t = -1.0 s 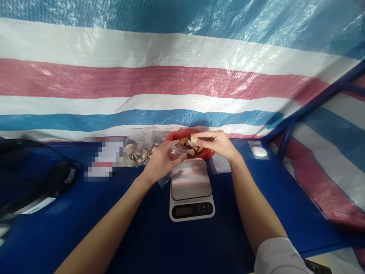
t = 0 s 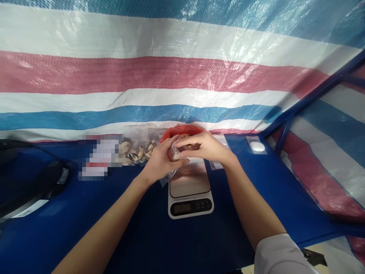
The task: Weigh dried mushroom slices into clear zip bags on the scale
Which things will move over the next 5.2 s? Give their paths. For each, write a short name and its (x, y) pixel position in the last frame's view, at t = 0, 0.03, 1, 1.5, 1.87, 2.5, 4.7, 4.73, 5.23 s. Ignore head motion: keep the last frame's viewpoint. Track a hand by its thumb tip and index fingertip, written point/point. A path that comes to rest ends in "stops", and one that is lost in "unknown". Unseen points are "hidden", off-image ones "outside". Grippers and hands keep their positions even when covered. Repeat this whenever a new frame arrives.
dried mushroom slice: hidden hidden (189, 148) (190, 147) (194, 142) (179, 149) hidden hidden hidden
dried mushroom slice: hidden hidden hidden hidden hidden hidden (193, 142) (193, 142) (178, 149)
left hand: (189, 160)/(182, 136) (189, 160)/(181, 136) (181, 153)/(176, 138) (181, 154)/(175, 137) (182, 154)/(177, 138) (190, 160)/(184, 137) (179, 151)/(173, 134) (179, 151)/(173, 134) (190, 160)/(186, 136)
right hand: (180, 154)/(174, 150) (180, 154)/(174, 150) (190, 148)/(186, 148) (190, 146)/(187, 146) (192, 141)/(187, 140) (182, 151)/(177, 152) (193, 142)/(190, 143) (193, 142)/(190, 142) (182, 150)/(177, 152)

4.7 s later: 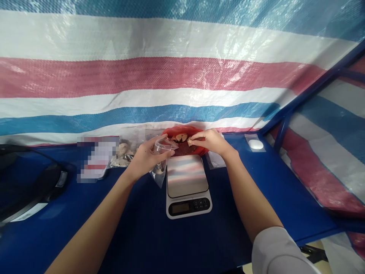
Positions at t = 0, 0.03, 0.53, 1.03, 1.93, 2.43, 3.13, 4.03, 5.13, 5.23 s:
clear zip bag: (161, 161) (162, 161) (170, 163) (169, 162) (164, 162) (163, 162) (167, 164) (171, 163) (190, 169) (190, 169)
dried mushroom slice: (190, 142) (190, 142) (175, 150) hidden hidden hidden hidden hidden hidden hidden
dried mushroom slice: hidden hidden hidden hidden (191, 141) (192, 139) (176, 148) hidden hidden hidden
left hand: (175, 152)/(170, 135) (175, 152)/(170, 134) (187, 160)/(183, 137) (185, 158)/(177, 136) (179, 152)/(170, 135) (178, 152)/(170, 135) (184, 160)/(178, 137) (185, 164)/(177, 138) (163, 180)/(163, 164) (161, 181)/(162, 166)
right hand: (190, 142)/(188, 143) (190, 142)/(187, 142) (178, 150)/(174, 152) (180, 149)/(175, 148) (189, 142)/(190, 142) (194, 139)/(190, 141) (178, 149)/(173, 147) (180, 153)/(176, 154) (223, 165)/(219, 161) (226, 163)/(222, 159)

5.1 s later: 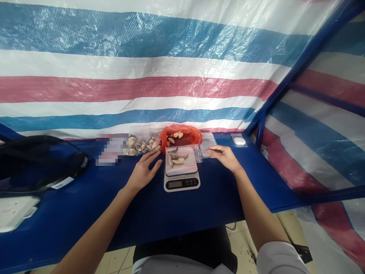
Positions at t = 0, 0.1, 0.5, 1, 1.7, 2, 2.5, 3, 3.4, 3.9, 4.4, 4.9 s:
left hand: (162, 161)/(162, 152) (160, 163)/(161, 155) (161, 168)/(159, 157) (161, 169)/(159, 158) (162, 162)/(163, 155) (174, 162)/(177, 153) (175, 161)/(178, 153) (184, 145)/(186, 142) (180, 141)/(179, 143) (183, 140)/(180, 143) (176, 143)/(175, 146) (173, 144)/(172, 146)
right hand: (207, 152)/(206, 151) (210, 151)/(208, 150) (205, 162)/(204, 154) (205, 162)/(204, 153) (205, 155)/(202, 149) (195, 152)/(195, 148) (195, 156)/(194, 151) (191, 147)/(186, 144) (192, 140)/(191, 138) (189, 143)/(189, 142) (192, 141)/(192, 145) (191, 144)/(190, 147)

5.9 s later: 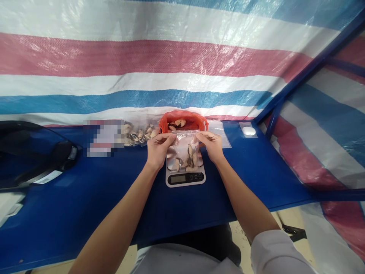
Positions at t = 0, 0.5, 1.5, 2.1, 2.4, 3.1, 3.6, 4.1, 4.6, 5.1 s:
left hand: (176, 135)/(175, 137) (178, 136)/(177, 139) (181, 137)/(179, 140) (187, 135)/(185, 139) (187, 136)/(186, 141) (183, 135)/(182, 138) (188, 137)/(186, 138) stops

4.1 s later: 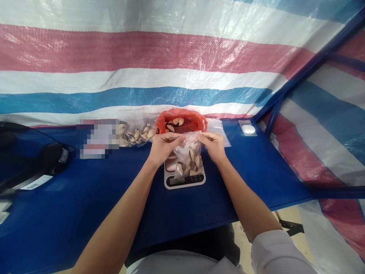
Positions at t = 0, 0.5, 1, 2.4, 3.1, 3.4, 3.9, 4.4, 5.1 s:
clear zip bag: (186, 155) (186, 155) (186, 156) (186, 157) (186, 156) (185, 155) (177, 148) (147, 124) (143, 126)
left hand: (187, 139)/(184, 139) (185, 138)/(182, 141) (185, 137)/(183, 140) (186, 139)/(184, 141) (185, 138)/(185, 139) (182, 136)/(180, 141) (165, 128)/(169, 135) (126, 123)/(130, 123) (127, 129)/(132, 127)
right hand: (196, 135)/(196, 139) (194, 136)/(192, 141) (191, 137)/(191, 140) (192, 138)/(190, 141) (191, 137)/(192, 141) (194, 135)/(192, 138) (181, 141)/(179, 136) (151, 115)/(151, 115) (151, 117)/(150, 110)

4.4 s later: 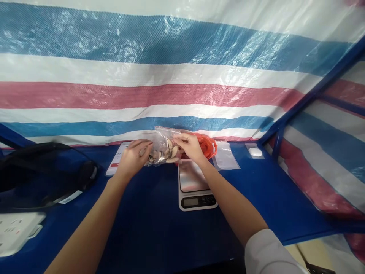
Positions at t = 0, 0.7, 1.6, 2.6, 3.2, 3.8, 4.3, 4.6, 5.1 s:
clear zip bag: (167, 145) (161, 146) (157, 149) (161, 149) stops
clear zip bag: (226, 155) (226, 155) (226, 155) (226, 155) (226, 155) (226, 155) (225, 156) (228, 158) (217, 170)
left hand: (152, 146)/(154, 145) (150, 150)/(153, 147) (152, 149)/(154, 143) (175, 177)/(174, 167) (176, 178)/(175, 167) (176, 178)/(176, 167) (176, 178)/(176, 167) (175, 176)/(175, 169) (194, 159)/(193, 155)
right hand: (173, 139)/(171, 139) (170, 140)/(169, 133) (157, 152)/(157, 147) (219, 170)/(217, 161) (220, 170)/(217, 162) (219, 162)/(217, 154) (225, 158)/(222, 156) (232, 157)/(229, 156) (219, 164)/(213, 162)

